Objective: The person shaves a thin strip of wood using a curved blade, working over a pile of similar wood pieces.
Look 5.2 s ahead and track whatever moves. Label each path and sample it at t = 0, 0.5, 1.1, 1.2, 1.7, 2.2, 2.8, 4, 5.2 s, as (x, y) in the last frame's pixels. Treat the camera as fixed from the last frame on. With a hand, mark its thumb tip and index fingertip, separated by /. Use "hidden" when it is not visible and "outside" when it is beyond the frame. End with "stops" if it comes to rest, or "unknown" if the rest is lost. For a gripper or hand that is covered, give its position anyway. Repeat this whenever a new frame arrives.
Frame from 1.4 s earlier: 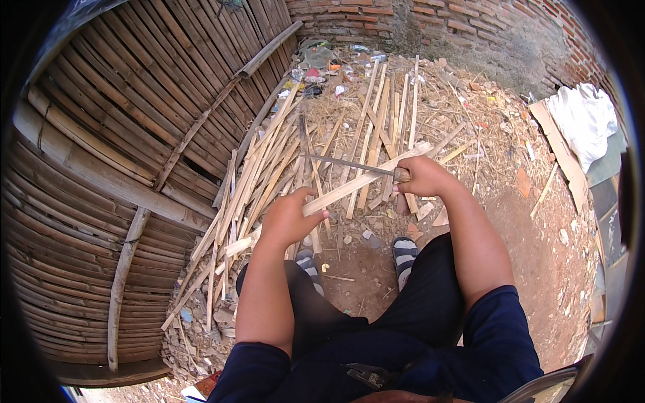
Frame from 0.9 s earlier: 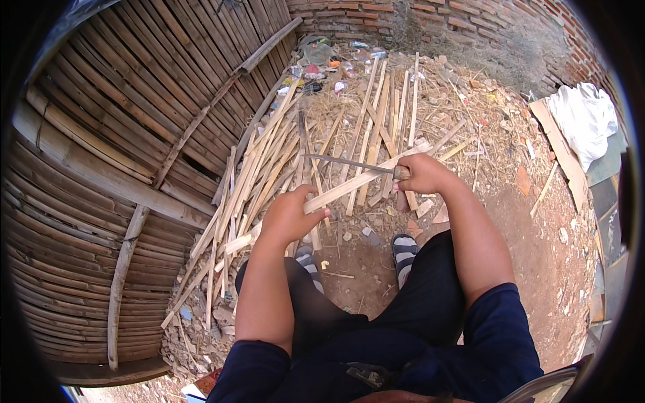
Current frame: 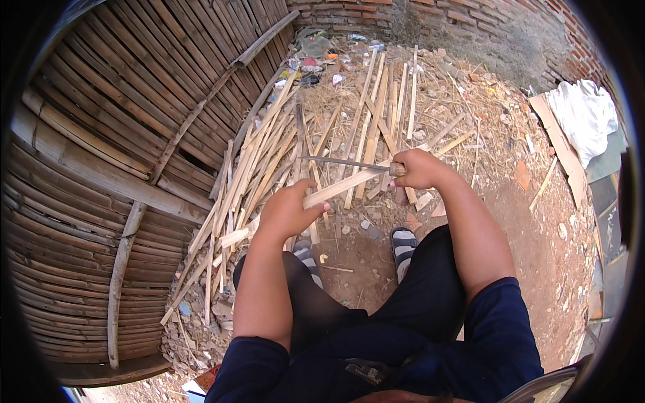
pale wooden strip: (326, 194) (325, 196) (325, 196) (325, 197) (324, 194) (327, 186) (328, 183) stops
curved blade with wooden handle: (358, 164) (356, 167) (356, 169) (356, 169) (364, 158) (366, 147) (356, 155) (348, 160) (359, 148)
left hand: (327, 209)/(312, 188) (327, 209)/(311, 188) (328, 209)/(312, 188) (328, 209)/(311, 189) (326, 206)/(310, 189) (324, 201)/(307, 183) (324, 199)/(309, 182) stops
right hand: (394, 187)/(399, 170) (393, 188)/(400, 173) (393, 190)/(398, 173) (393, 190)/(399, 173) (401, 182)/(407, 167) (401, 176)/(406, 158) (396, 180)/(403, 164) (392, 182)/(395, 164) (396, 175)/(405, 161)

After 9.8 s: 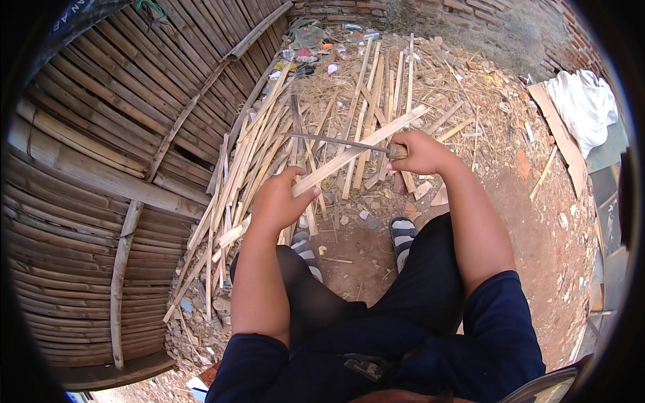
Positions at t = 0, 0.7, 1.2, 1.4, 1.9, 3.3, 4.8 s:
pale wooden strip: (321, 172) (322, 175) (319, 174) (320, 172) (314, 163) (314, 161) (316, 169)
curved blade with wooden handle: (347, 143) (378, 126) (354, 134) (378, 117) (382, 109) (382, 107) (354, 135)
left hand: (317, 194)/(300, 175) (315, 193)/(303, 175) (313, 192)/(300, 176) (315, 189)/(301, 179) (312, 181)/(292, 179) (310, 180)/(297, 173) (311, 185)/(299, 177)
right hand: (391, 169)/(396, 151) (403, 157)/(407, 139) (398, 162)/(399, 143) (410, 153)/(417, 139) (406, 146)/(415, 137) (410, 146)/(418, 135) (393, 164)/(403, 150)

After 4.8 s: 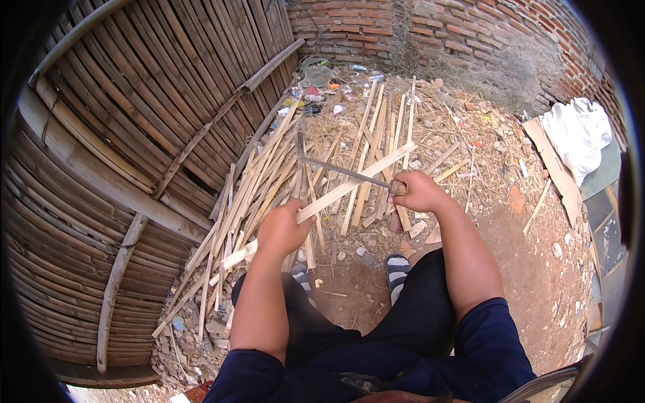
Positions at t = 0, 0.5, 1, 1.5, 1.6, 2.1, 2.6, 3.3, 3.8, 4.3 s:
curved blade with wooden handle: (356, 175) (354, 179) (355, 181) stops

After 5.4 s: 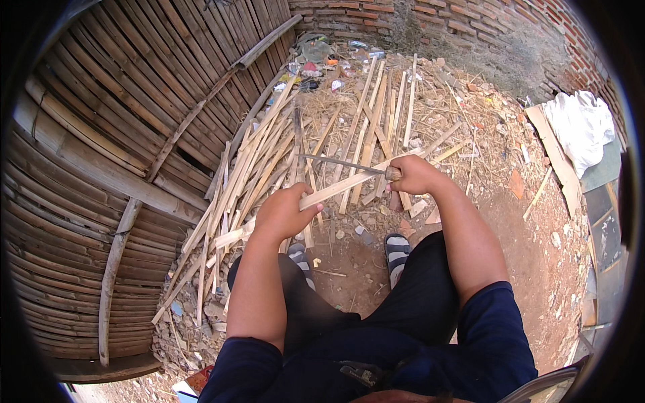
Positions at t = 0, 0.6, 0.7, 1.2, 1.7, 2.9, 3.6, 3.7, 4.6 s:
curved blade with wooden handle: (354, 165) (353, 169) (353, 170) (353, 172) (355, 169) (354, 171) (353, 174) (353, 175) (349, 184)

